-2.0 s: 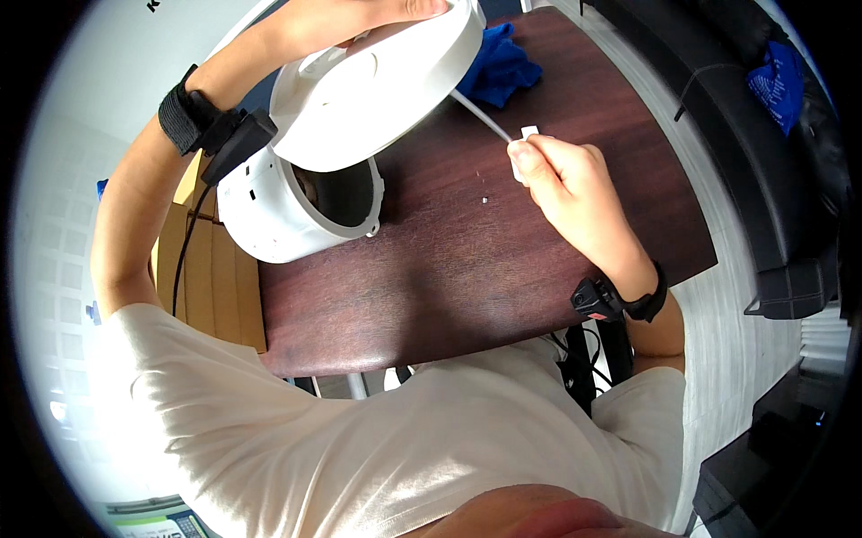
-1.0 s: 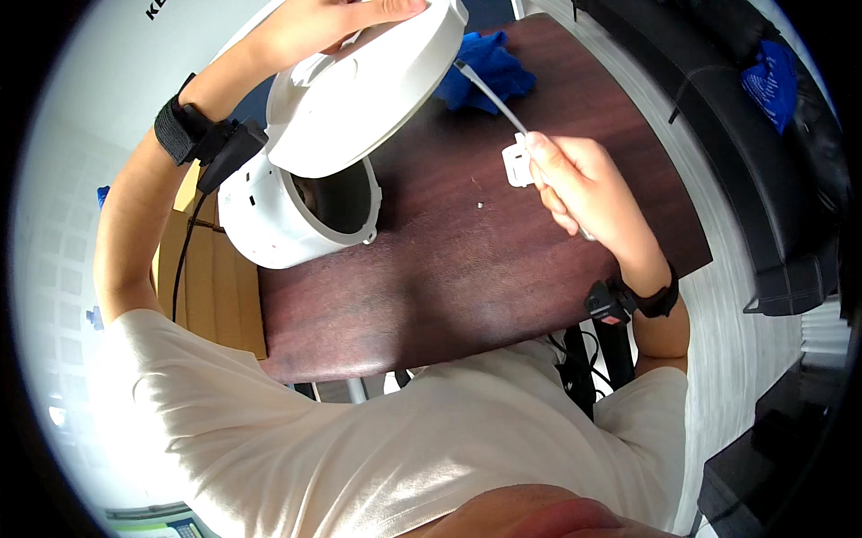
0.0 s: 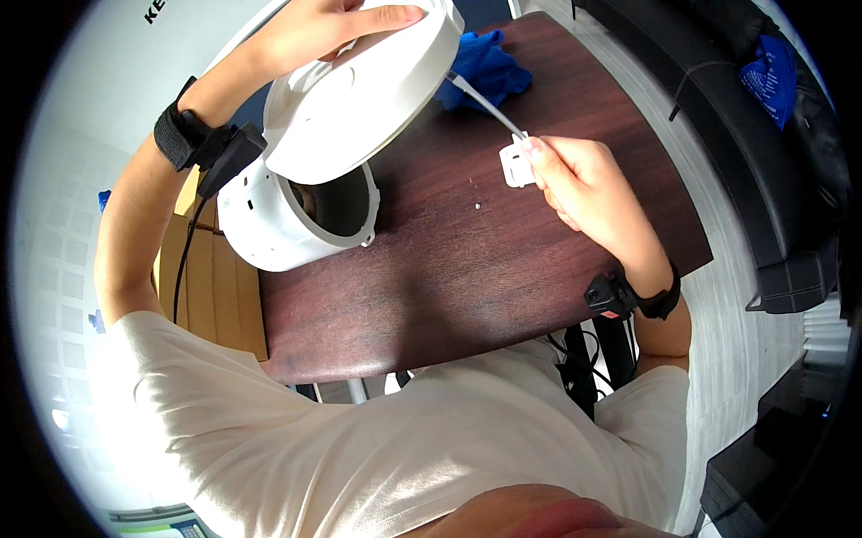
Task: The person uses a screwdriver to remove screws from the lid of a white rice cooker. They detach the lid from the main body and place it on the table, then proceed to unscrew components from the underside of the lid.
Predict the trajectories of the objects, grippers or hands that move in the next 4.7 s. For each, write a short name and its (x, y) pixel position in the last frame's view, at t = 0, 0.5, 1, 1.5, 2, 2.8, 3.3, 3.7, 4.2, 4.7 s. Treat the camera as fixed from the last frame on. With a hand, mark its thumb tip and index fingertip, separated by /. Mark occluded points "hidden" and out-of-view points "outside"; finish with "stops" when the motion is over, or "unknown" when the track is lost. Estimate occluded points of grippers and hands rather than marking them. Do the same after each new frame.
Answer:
screwdriver with gray and white handle: (524, 139) (526, 141) (522, 142) (516, 150) (523, 140) (523, 139) (515, 121) (527, 131) (528, 137) (544, 125)
right hand: (523, 144)/(543, 181) (525, 146)/(545, 185) (517, 146)/(545, 185) (515, 132)/(537, 197) (520, 142)/(553, 182) (516, 138)/(535, 179) (513, 118)/(544, 169) (518, 108)/(554, 171) (524, 139)/(555, 185) (545, 129)/(561, 171)

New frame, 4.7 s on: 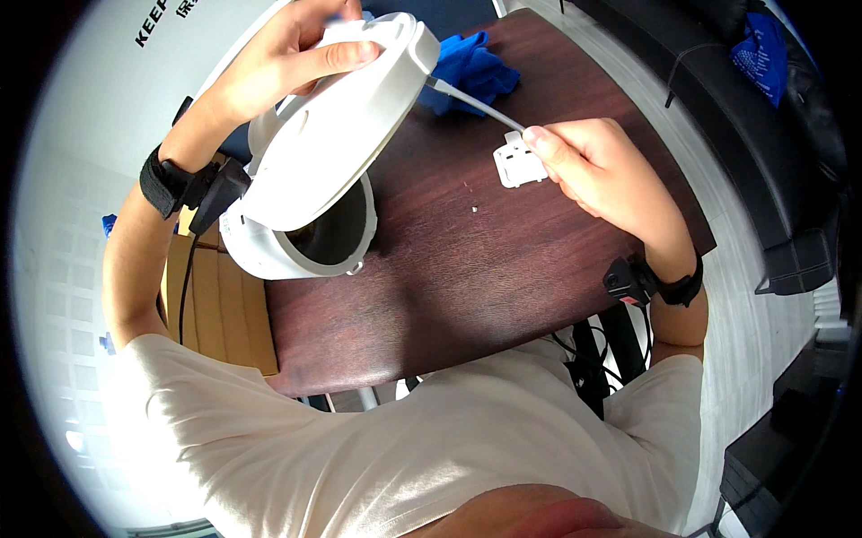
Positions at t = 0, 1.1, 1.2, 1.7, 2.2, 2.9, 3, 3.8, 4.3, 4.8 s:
white rice cooker outer lid: (339, 126) (344, 142) (344, 140) (318, 130) (264, 123) (251, 137) (249, 138) (236, 127) (204, 147) (208, 150)
screwdriver with gray and white handle: (527, 132) (534, 121) (537, 118) (499, 97) (408, 47) (395, 52) (396, 53) (323, 41) (336, 49) (330, 63)
left hand: (364, 55)/(350, 41) (392, 83)/(364, 64) (389, 82)/(359, 66) (348, 71)/(326, 61) (262, 54)/(250, 59) (248, 60)/(235, 65) (244, 63)/(233, 67) (210, 72)/(225, 69) (180, 115)/(202, 89) (179, 132)/(206, 94)
right hand: (527, 137)/(548, 177) (527, 122)/(601, 165) (529, 116)/(603, 155) (479, 92)/(554, 125) (373, 34)/(448, 53) (361, 39)/(425, 58) (361, 39)/(423, 56) (337, 30)/(438, 59) (328, 41)/(405, 79) (321, 55)/(369, 94)

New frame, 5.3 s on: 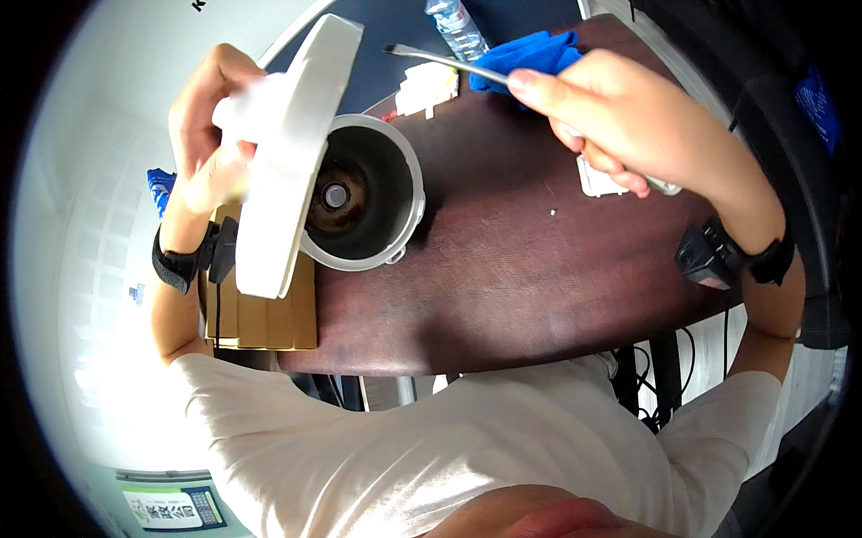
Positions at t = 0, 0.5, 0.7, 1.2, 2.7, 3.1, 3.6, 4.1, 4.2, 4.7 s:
white rice cooker outer lid: (290, 151) (367, 169) (344, 159) (304, 222) (216, 221) (200, 242) (205, 224) (236, 221) (244, 219) (256, 212)
screwdriver with gray and white handle: (525, 91) (594, 162) (575, 171) (504, 214) (450, 179) (246, 210) (261, 190) (277, 75) (306, 65) (433, 91)
round metal inner lid with hole: hidden hidden hidden hidden hidden hidden (235, 148) (269, 121) (282, 112) (332, 132)
left hand: (245, 163)/(266, 87) (345, 214)/(345, 148) (323, 187)/(321, 133) (281, 282)/(263, 197) (154, 257)/(183, 230) (150, 252)/(182, 228) (152, 234)/(183, 204) (178, 231)/(207, 196) (184, 227)/(210, 192) (207, 223)/(229, 192)
right hand: (513, 86)/(593, 148) (583, 153)/(624, 205) (564, 159)/(600, 206) (491, 217)/(541, 256) (427, 201)/(465, 213) (239, 252)/(252, 226) (258, 202)/(252, 196) (279, 117)/(282, 115) (301, 94)/(310, 99) (422, 103)/(437, 116)

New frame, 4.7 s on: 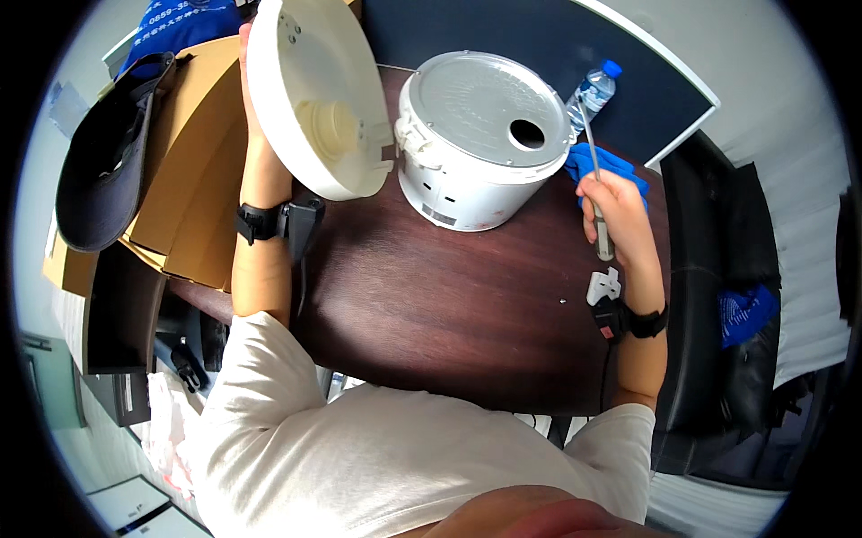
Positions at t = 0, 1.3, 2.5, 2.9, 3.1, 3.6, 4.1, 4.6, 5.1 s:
white rice cooker outer lid: (319, 97) (337, 164) (346, 244) (455, 273) (489, 269) stops
screwdriver with gray and white handle: (597, 182) (578, 271) (506, 170) (561, 215) (601, 258) (572, 296) (619, 292) stops
white rice cooker body: (478, 168) (478, 168) (441, 145) (414, 137) stops
round metal inner lid with hole: (485, 110) (485, 110) (452, 88) (413, 87) stops
left hand: (256, 53)/(303, 44) (268, 112)/(308, 121) (289, 210)/(301, 198) (417, 222)/(426, 211) (475, 210)/(479, 206) (472, 211)/(479, 210) (468, 208)/(475, 211) stops
right hand: (583, 180)/(580, 195) (569, 293)/(562, 264) (478, 173)/(490, 186) (558, 238)/(545, 211) (600, 274)/(598, 242) (561, 302)/(567, 298) (604, 295)/(603, 296) (613, 295)/(618, 293) (612, 292)/(614, 301)

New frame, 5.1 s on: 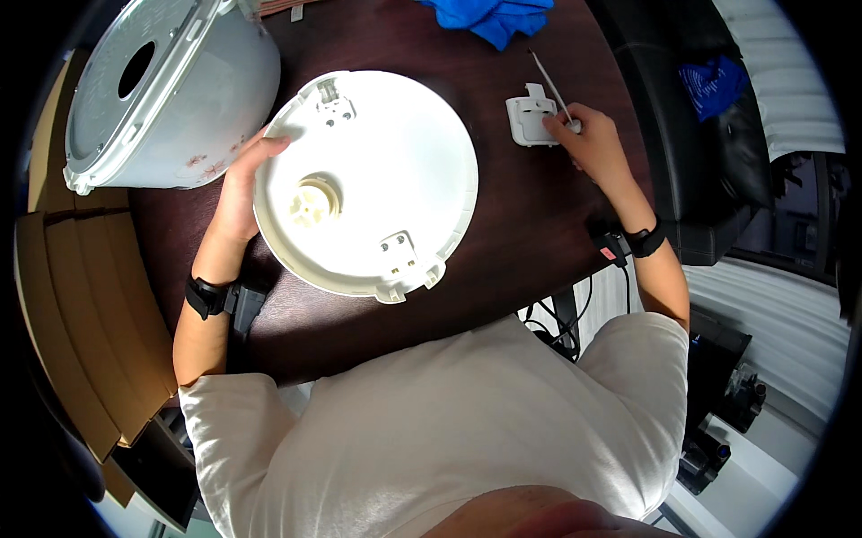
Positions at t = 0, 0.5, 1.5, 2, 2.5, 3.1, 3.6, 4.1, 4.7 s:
screwdriver with gray and white handle: (568, 117) (579, 113) (567, 102) (565, 97) (565, 97) (587, 65) (594, 68) (527, 73) (451, 93)
left hand: (281, 137)/(304, 130) (281, 139)/(305, 130) (279, 139)/(304, 130) (280, 140)/(305, 131) (281, 137)/(306, 129) (288, 139)/(316, 121) (286, 141)/(315, 124) (294, 134)/(319, 125) (296, 138)/(325, 118)
right hand: (551, 117)/(559, 126) (562, 119)/(565, 122) (543, 104)/(546, 110) (542, 103)/(548, 103) (543, 104)/(548, 110) (565, 71)/(572, 79) (583, 78)/(574, 69) (551, 100)/(534, 61) (464, 101)/(485, 91)

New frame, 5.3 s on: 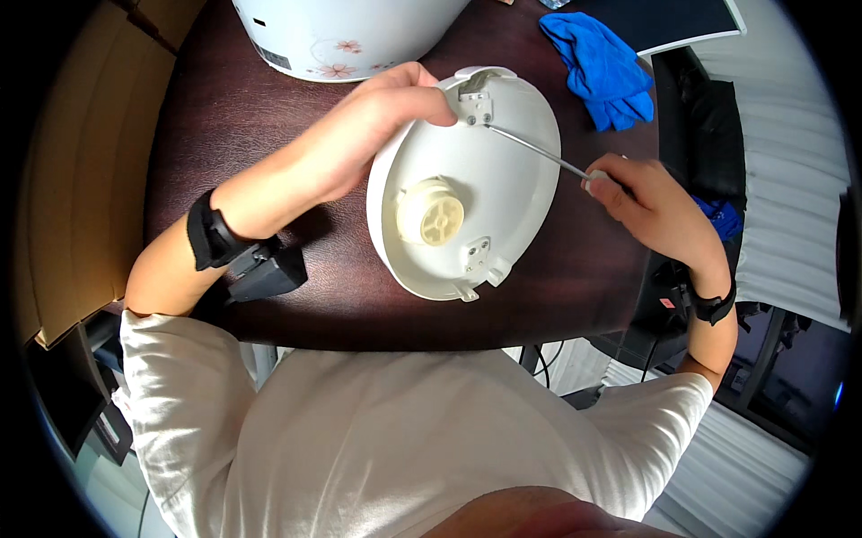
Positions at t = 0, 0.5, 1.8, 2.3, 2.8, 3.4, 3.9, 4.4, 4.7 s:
white rice cooker outer lid: (463, 183) (446, 218) (460, 176) (463, 175) (474, 177) (486, 175) (491, 192) (496, 147) (507, 111)
screwdriver with gray and white handle: (579, 174) (551, 210) (531, 214) (516, 181) (531, 196) (555, 200) (574, 197) (545, 219) (523, 199)
left hand: (447, 111)/(449, 102) (425, 134)/(442, 146) (420, 120)/(436, 102) (423, 110)/(438, 102) (437, 109)/(452, 99) (461, 138)/(496, 55) (478, 125)/(493, 81) (480, 98)/(494, 60) (482, 77)/(490, 23)
right hand: (593, 182)/(597, 190) (558, 236)/(571, 216) (546, 234)/(552, 209) (516, 181)/(592, 185) (526, 202)/(588, 212) (553, 206)/(620, 213) (570, 209)/(615, 225) (545, 228)/(585, 248) (518, 211)/(545, 237)

